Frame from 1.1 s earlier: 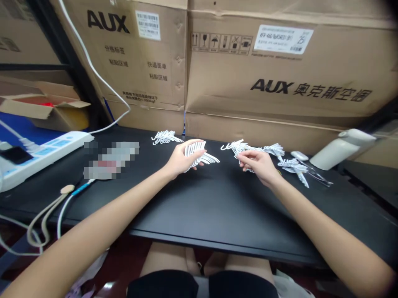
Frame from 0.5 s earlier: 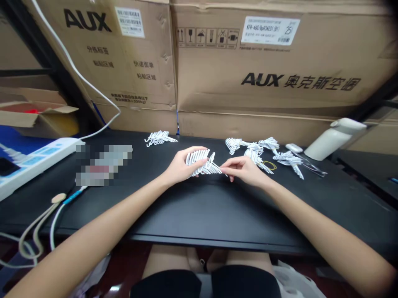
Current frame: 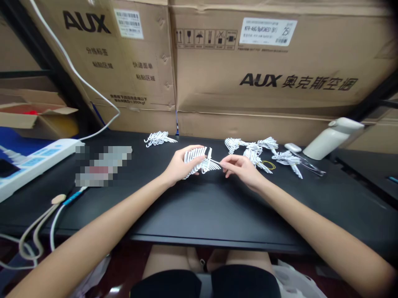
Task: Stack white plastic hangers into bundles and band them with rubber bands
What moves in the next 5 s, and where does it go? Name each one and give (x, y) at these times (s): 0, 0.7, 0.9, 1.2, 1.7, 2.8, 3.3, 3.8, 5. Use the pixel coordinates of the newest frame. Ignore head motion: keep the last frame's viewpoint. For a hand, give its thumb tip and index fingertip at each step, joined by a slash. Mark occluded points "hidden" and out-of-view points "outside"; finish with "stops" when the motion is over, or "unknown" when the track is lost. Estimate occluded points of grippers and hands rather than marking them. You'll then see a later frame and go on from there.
bundle of white plastic hangers: (198, 161) (200, 163) (199, 162) (198, 162) (200, 163) (199, 163) (203, 166) (206, 172) (205, 171)
left hand: (207, 157)/(205, 149) (209, 160)/(207, 151) (209, 157)/(206, 149) (208, 156)/(205, 149) (209, 157)/(207, 152) (209, 156)/(208, 152) (215, 168)/(211, 157) (214, 168)/(213, 161) (212, 167)/(213, 161)
right hand: (219, 165)/(220, 168) (217, 166)/(220, 169) (219, 164)/(221, 167) (219, 163)/(220, 166) (218, 164)/(220, 168) (219, 164)/(219, 169) (212, 174)/(213, 176) (216, 168)/(214, 183) (216, 168)/(221, 167)

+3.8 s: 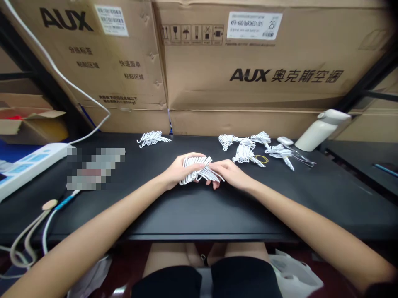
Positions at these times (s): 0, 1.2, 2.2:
right hand: (208, 165)/(206, 179) (208, 165)/(213, 164) (207, 164)/(210, 165)

